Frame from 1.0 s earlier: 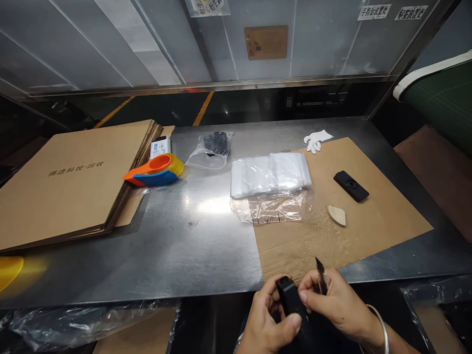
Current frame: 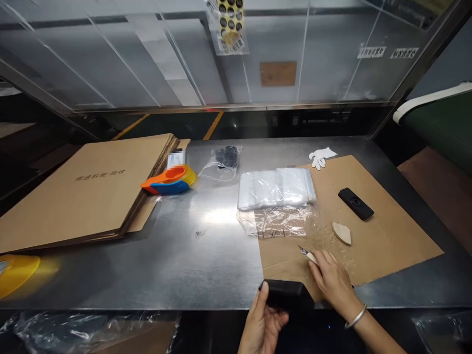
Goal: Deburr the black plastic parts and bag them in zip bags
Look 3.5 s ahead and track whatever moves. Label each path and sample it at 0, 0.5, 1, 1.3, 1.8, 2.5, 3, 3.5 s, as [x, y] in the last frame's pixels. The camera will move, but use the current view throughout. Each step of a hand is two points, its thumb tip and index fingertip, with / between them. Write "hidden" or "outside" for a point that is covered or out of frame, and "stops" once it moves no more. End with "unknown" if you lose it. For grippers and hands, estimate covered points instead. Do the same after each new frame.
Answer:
black plastic housing: [286, 296] [282, 299] [269, 307] stops
cream-handled deburring knife: [316, 262] [332, 254] stops
clear zip bag: hidden hidden hidden [285, 218] [292, 265] [287, 290] [286, 270] [264, 246]
right hand: [312, 262]/[309, 256] [297, 227]/[290, 225] [293, 210]/[288, 212] [293, 210]/[291, 216] [300, 262]/[293, 251] [299, 263]/[309, 266] [291, 268]/[302, 275] [287, 255]/[284, 256]

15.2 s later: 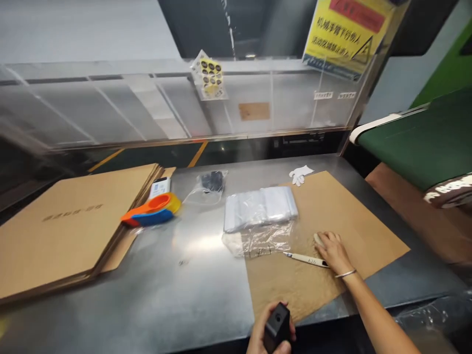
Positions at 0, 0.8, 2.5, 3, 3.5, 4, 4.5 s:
black plastic housing: hidden [273, 336] outside [276, 342] [270, 329] [260, 316] [253, 335]
beige wedge-shaped pad: [319, 241] outside [268, 315] [275, 305] [263, 316] [259, 350] [316, 248]
right hand: [317, 244]/[316, 235] outside/[270, 333] [282, 332]/[262, 313] [282, 325]/[265, 306] [269, 334]/[255, 316] outside/[257, 344] [314, 251]/[314, 238]

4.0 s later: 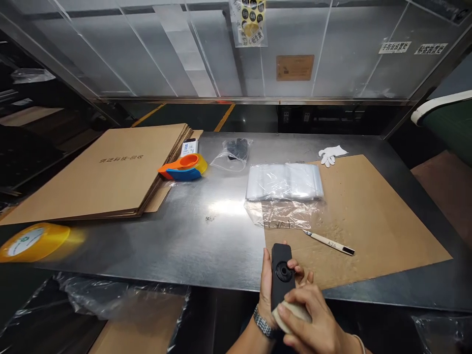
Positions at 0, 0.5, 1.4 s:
black plastic housing: [282, 281] [279, 297] [303, 311]
beige wedge-shaped pad: [291, 316] [346, 234] [374, 234]
left hand: [270, 250]/[287, 247] [267, 255]/[287, 245] [286, 302]/[316, 302]
right hand: [298, 335]/[284, 307] [343, 237]/[345, 224] [331, 285]/[319, 268]

